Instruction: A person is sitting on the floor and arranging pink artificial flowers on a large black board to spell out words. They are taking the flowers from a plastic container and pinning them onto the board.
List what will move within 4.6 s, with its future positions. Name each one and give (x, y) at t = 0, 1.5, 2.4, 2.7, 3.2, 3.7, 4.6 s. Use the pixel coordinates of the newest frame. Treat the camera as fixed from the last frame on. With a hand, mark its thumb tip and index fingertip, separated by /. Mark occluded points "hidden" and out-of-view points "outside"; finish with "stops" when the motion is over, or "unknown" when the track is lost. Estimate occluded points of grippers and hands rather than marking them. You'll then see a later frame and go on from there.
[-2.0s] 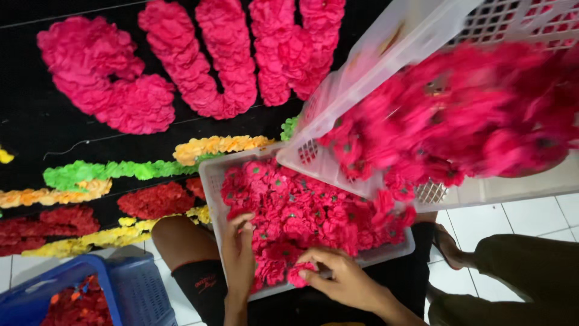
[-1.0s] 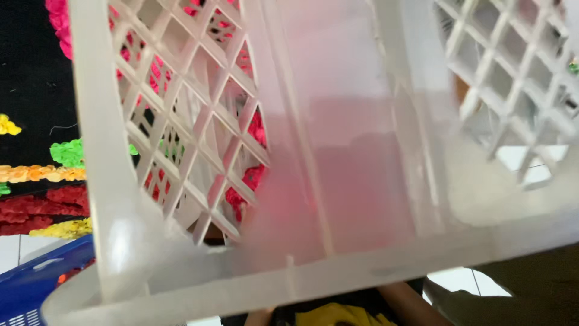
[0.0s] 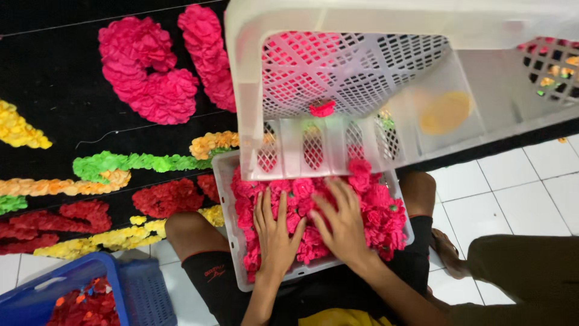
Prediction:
translucent plastic tray of pink flowers: (312, 216) (296, 210) (310, 189) (306, 190) (307, 189) (318, 201) (314, 195)
small pink artificial flower: hidden (420, 247) (420, 247) (420, 247) (425, 244) (436, 206) hidden
left hand: (305, 222)/(285, 195) (414, 185)/(424, 186) (378, 278)/(403, 269) (365, 280)/(373, 271) (365, 275)/(367, 278) (392, 269)/(388, 267) (314, 201)/(309, 190)
right hand: (313, 216)/(312, 196) (330, 253)/(338, 239) (480, 198)/(473, 199) (418, 252)/(427, 251) (421, 230)/(424, 237) (439, 205)/(445, 202) (357, 223)/(354, 197)

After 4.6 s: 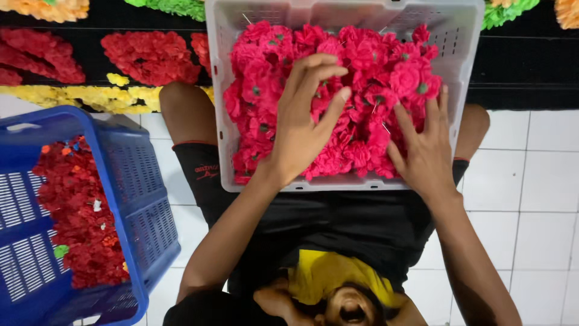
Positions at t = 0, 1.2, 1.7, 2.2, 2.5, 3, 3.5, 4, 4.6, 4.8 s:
translucent plastic tray of pink flowers: (342, 95) (334, 107) (335, 109) (359, 111) (391, 126) (390, 107) (384, 107) (399, 106) (398, 94) (412, 84)
left hand: (349, 98)/(346, 79) (341, 251)/(342, 240) (213, 114)/(196, 99) (257, 129)/(244, 98) (295, 143)/(282, 108) (294, 137)/(290, 100) (298, 131)/(283, 90) (403, 125)/(388, 82) (404, 109)/(386, 80) (402, 115)/(366, 58)
right hand: (386, 143)/(396, 108) (380, 120)/(394, 77) (447, 94)/(440, 103) (471, 107)/(473, 84) (502, 118)/(501, 99) (502, 97)/(497, 78) (525, 73)/(516, 72) (548, 12)/(527, 12) outside outside

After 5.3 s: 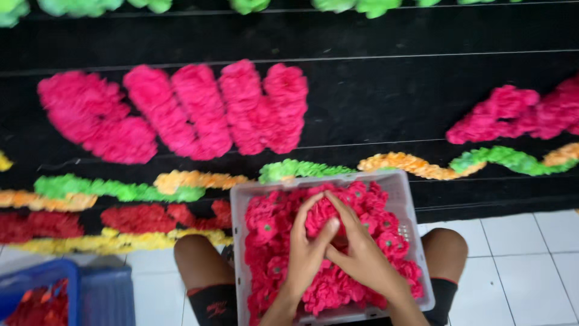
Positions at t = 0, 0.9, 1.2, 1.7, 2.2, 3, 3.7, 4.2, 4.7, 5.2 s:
bunch of pink flowers: (323, 216) (292, 197) (297, 194) (304, 199) (310, 201) (295, 191) (304, 187) (306, 181) (318, 171) (314, 165)
pink artificial flower: hidden (341, 176) (328, 158) (317, 141) (319, 134) stops
pink artificial flower: hidden hidden hidden hidden hidden hidden (328, 179) (326, 134) (334, 127) (323, 130)
left hand: (335, 225)/(324, 199) (300, 199)/(290, 183) (301, 196)/(290, 181) (310, 205)/(300, 195) (318, 202)/(307, 192) (303, 192)/(292, 180) (318, 189)/(303, 177) (317, 184)/(308, 170) (326, 179)/(317, 169) (311, 179)/(319, 139)
right hand: (325, 242)/(330, 196) (335, 184)/(340, 175) (328, 167)/(330, 159) (319, 145)/(321, 141) (319, 143)/(338, 135) (324, 146)/(328, 140) (323, 184)/(326, 179) (330, 139)/(334, 134) (333, 128)/(337, 126) (332, 136)/(335, 132)

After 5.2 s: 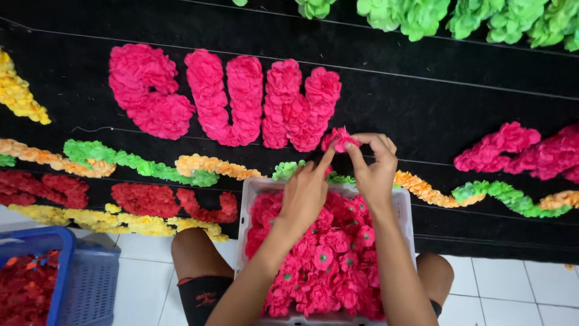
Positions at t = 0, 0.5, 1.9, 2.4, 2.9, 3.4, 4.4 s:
bunch of pink flowers: (327, 172) (334, 170) (339, 179) (341, 169) (319, 178) (324, 173) (333, 176)
pink artificial flower: (342, 139) (344, 134) (353, 131) (349, 134) stops
pink artificial flower: hidden hidden hidden hidden (356, 157) (355, 128) (354, 134)
left hand: (321, 186)/(334, 149) (334, 184)/(325, 142) (335, 192)/(347, 153) (344, 180)/(337, 142) (330, 179)/(324, 156) (322, 183)/(321, 172) (331, 182)/(328, 173)
right hand: (347, 148)/(351, 145) (342, 142)/(352, 149) (354, 141)/(364, 128) (354, 144)/(360, 139) (351, 164)/(356, 158) (353, 139)/(357, 133) (352, 138)/(357, 136)

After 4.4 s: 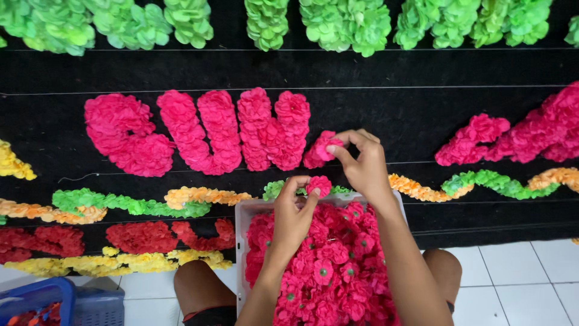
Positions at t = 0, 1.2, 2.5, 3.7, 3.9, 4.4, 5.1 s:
pink artificial flower: (329, 145) (333, 132) stops
bunch of pink flowers: (487, 128) (487, 128) (319, 196) (313, 181) (313, 182) (304, 174) (316, 177)
pink artificial flower: hidden hidden (345, 191) (339, 115) stops
pink artificial flower: hidden hidden hidden hidden hidden (336, 172) (345, 106)
left hand: (317, 193)/(313, 185) (325, 191)/(327, 154) (331, 205)/(325, 190) (318, 191)/(307, 178) (321, 190)/(310, 174) (308, 177)/(306, 164) (324, 185)/(314, 171)
right hand: (330, 148)/(334, 146) (334, 135)/(340, 131) (350, 209)/(355, 189) (341, 123)/(350, 119) (333, 162)/(341, 155) (338, 176)/(339, 171) (347, 115)/(357, 118)

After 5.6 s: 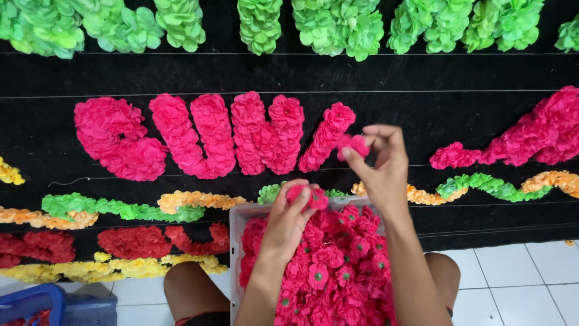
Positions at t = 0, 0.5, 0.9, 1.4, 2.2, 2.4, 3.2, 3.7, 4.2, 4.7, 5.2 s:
bunch of pink flowers: (308, 197) (309, 197) (303, 193) (318, 210) (313, 209) (310, 211) (313, 214) hidden hidden hidden hidden
pink artificial flower: (353, 148) (345, 121) (346, 103) stops
pink artificial flower: hidden hidden hidden (338, 204) (353, 182) (343, 188) (337, 163) stops
pink artificial flower: hidden hidden hidden hidden hidden hidden hidden (341, 199) (341, 164) (339, 158) (339, 158)
bunch of pink flowers: (452, 157) (452, 157) (452, 157) (452, 157) (452, 157) (452, 157) (452, 157) (452, 157) (452, 157) (456, 156) (444, 166)
left hand: (310, 196)/(309, 187) (315, 202)/(310, 186) (310, 201)/(305, 193) (331, 218)/(324, 211) (313, 212)/(316, 204) (313, 216)/(312, 205) (316, 218)/(309, 213) (328, 212)/(330, 203) (319, 222)/(324, 214) (317, 227)/(321, 220) (357, 239)/(360, 230)
right hand: (346, 154)/(363, 134) (346, 123)/(348, 119) (344, 159)/(353, 150) (341, 212)/(339, 206) (356, 189)/(354, 181) (340, 195)/(344, 185) (337, 167)/(341, 167) (337, 206)/(342, 203) (341, 169)/(346, 166) (432, 160)/(437, 159) (442, 175)/(449, 182)

